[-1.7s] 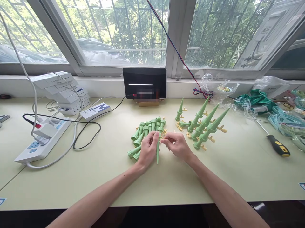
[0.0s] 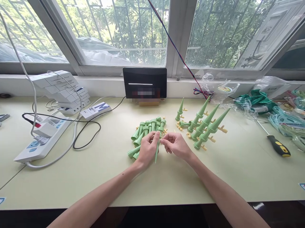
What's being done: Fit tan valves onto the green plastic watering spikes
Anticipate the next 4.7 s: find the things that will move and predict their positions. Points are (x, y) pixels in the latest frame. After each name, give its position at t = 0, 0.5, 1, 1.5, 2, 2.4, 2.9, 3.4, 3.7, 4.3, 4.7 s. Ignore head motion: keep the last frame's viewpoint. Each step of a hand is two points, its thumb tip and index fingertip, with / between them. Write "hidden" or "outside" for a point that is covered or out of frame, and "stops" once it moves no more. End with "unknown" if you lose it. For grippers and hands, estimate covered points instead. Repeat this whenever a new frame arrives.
green plastic watering spike: (157, 148) (158, 148) (159, 147) (160, 148) (166, 155) (165, 154) stops
tan plastic valve: (161, 141) (162, 140) (162, 139) (163, 139) (169, 147) (168, 148) stops
small tan valve knob: hidden hidden hidden hidden hidden hidden hidden (172, 134) (171, 134) (164, 131) (161, 134)
left hand: (160, 133)/(161, 140) (160, 132)/(161, 139) (160, 132)/(161, 136) (159, 132)/(160, 137) (168, 141)/(165, 148) (166, 141)/(165, 144) (169, 144)/(169, 148) (169, 147)/(170, 152) (169, 147)/(170, 152) (164, 137)/(163, 134) (161, 134)/(161, 137)
right hand: (159, 141)/(164, 145) (161, 138)/(164, 144) (161, 137)/(162, 143) (161, 136)/(165, 144) (173, 125)/(174, 136) (172, 126)/(174, 135) (170, 131)/(169, 133) (171, 135)/(167, 134) (171, 135)/(168, 134) (167, 133)/(164, 132) (163, 136)/(160, 135)

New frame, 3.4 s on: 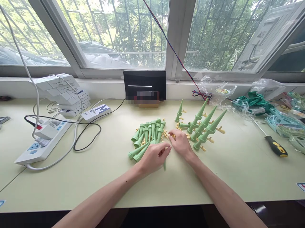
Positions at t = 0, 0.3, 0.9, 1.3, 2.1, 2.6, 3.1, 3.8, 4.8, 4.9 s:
small tan valve knob: (172, 136) (171, 136) (164, 132) (160, 135) (161, 135) (162, 136) (163, 134) (172, 129) stops
left hand: (169, 148)/(170, 153) (169, 149)/(170, 153) (164, 139)/(163, 136) (161, 136)/(161, 138) (160, 136)/(161, 140) (161, 137)/(162, 140) (162, 138)/(162, 142) (163, 140)/(163, 143) (165, 145)/(163, 145) (165, 145)/(163, 146)
right hand: (170, 136)/(167, 135) (170, 136)/(167, 136) (166, 134)/(164, 133) (163, 137)/(160, 137) (162, 136)/(160, 140) (163, 136)/(162, 137) (164, 135)/(163, 138) (171, 129)/(170, 132) stops

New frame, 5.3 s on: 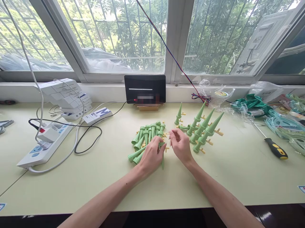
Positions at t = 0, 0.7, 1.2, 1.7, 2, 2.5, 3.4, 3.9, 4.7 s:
green plastic watering spike: (162, 155) (160, 149) (157, 146) (157, 147) stops
tan plastic valve: (166, 149) (164, 143) stops
small tan valve knob: (170, 132) (168, 133) (167, 133) (166, 134) (164, 135) (161, 139) stops
left hand: (165, 144)/(164, 145) (163, 140)/(160, 137) (159, 136)/(155, 136) (159, 136)/(155, 136) (159, 136)/(155, 136) (160, 136)/(155, 136) (161, 137)/(158, 135) stops
right hand: (171, 132)/(170, 136) (170, 132)/(169, 135) (168, 134)/(167, 135) (166, 135)/(165, 138) (165, 136)/(163, 138) (162, 139)/(161, 139) (162, 138)/(162, 143) (162, 138)/(163, 145) (162, 140)/(161, 144)

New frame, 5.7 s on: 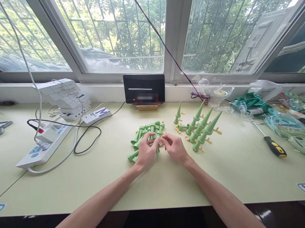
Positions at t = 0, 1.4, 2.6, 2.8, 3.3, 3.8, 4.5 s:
right hand: (161, 139)/(160, 143) (159, 140)/(160, 143) (161, 138)/(164, 146) (162, 137)/(166, 147) (161, 139)/(161, 145) stops

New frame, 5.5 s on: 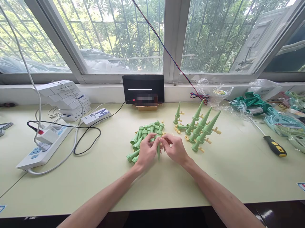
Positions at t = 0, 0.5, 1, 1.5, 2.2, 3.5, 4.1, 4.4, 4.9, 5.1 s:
green plastic watering spike: (158, 148) (159, 149) (158, 148) (158, 148) (158, 149) (159, 140) (163, 137) (163, 137) (170, 134) (171, 134)
left hand: (161, 138)/(160, 138) (161, 139)/(159, 137) (160, 137)/(156, 136) (161, 139)/(158, 136) (161, 139)/(160, 137) (154, 133)/(152, 140) (157, 135)/(153, 145) (154, 134)/(155, 145) (154, 135)/(157, 147) (156, 136)/(158, 148)
right hand: (160, 139)/(160, 144) (161, 137)/(166, 146) (161, 138)/(162, 143) (163, 136)/(170, 145) (163, 135)/(170, 147) (158, 143)/(158, 139) (164, 137)/(163, 138) (165, 136)/(164, 138) (171, 132)/(171, 137) (170, 132)/(171, 138)

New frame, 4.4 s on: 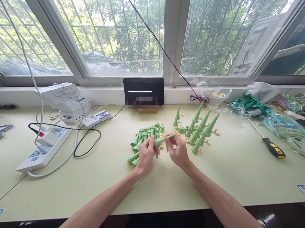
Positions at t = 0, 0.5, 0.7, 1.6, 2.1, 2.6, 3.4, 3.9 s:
green plastic watering spike: (164, 139) (171, 136) (171, 136) (171, 132) (172, 127) stops
tan plastic valve: (161, 146) hidden hidden hidden hidden hidden hidden (174, 130)
left hand: (155, 136)/(156, 147) (155, 137)/(157, 149) (156, 138)/(159, 150) (159, 140)/(161, 154) stops
right hand: (166, 138)/(165, 140) (171, 134)/(171, 139) (170, 134)/(172, 140) (170, 129)/(175, 137) (173, 122)/(176, 129) (171, 123)/(173, 128) (172, 130)/(173, 125) (161, 144)/(163, 152)

